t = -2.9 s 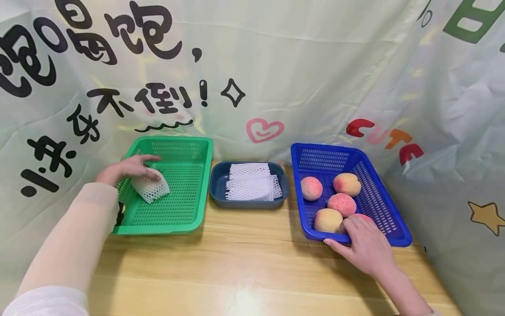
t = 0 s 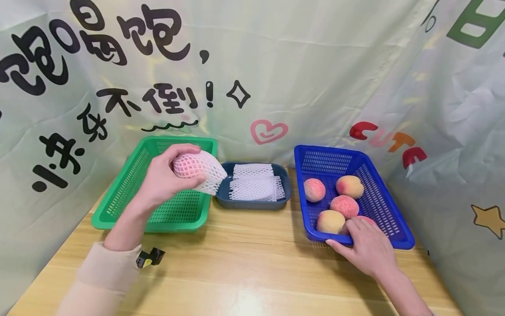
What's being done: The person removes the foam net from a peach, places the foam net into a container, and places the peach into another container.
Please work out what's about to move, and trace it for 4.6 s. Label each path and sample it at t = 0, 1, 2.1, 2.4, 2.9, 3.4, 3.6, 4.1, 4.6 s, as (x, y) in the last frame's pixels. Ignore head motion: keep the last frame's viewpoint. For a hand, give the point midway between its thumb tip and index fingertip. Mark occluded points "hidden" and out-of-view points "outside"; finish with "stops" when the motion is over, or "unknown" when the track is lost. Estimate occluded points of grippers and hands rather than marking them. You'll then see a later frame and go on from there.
pink peach: (189, 167) (245, 221) (251, 231) (252, 232) (255, 229) stops
white foam net sleeve: (200, 171) (252, 227) (256, 237) stops
left hand: (205, 165) (258, 226) (262, 232) (262, 231) (262, 227) (242, 210) (223, 209) (182, 220) (172, 230)

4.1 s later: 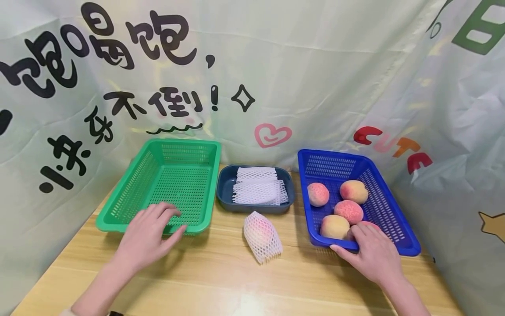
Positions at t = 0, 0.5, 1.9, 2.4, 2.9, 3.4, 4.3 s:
white foam net sleeve: (263, 238) (263, 238) (263, 238) (263, 238) (263, 238) (252, 237) (251, 235)
left hand: (186, 223) (176, 232) stops
right hand: (346, 248) (346, 248) (313, 218) (281, 220) (262, 224) (249, 233) (248, 231)

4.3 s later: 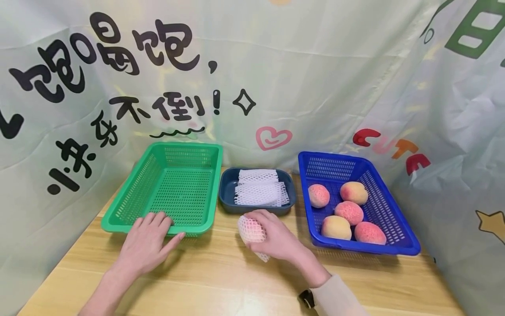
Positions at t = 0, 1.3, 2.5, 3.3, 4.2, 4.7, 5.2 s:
pink peach: (253, 230) (283, 188) (267, 195) (255, 181) (248, 176) (255, 178) (260, 182)
white foam net sleeve: (253, 234) (282, 188) (263, 192) (260, 179) (250, 176) (257, 178) (261, 182)
left hand: (179, 235) (193, 218) (264, 188) (255, 178) (246, 172) (253, 175) (259, 179)
right hand: (250, 231) (279, 185) (262, 198) (295, 177) (274, 189) (276, 187) (269, 188)

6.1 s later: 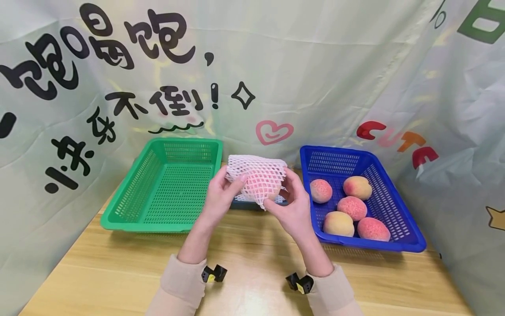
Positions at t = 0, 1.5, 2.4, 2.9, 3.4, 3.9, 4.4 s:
pink peach: (264, 183) (279, 178) (342, 179) (354, 178) (342, 168) (335, 174) (332, 177)
white foam net sleeve: (256, 178) (239, 174) (195, 175) (184, 184) (211, 174) (264, 181) (265, 185)
left hand: (249, 172) (230, 166) (186, 171) (172, 178) (207, 170) (253, 173) (258, 183)
right hand: (276, 185) (286, 177) (349, 175) (359, 175) (344, 166) (335, 172) (333, 174)

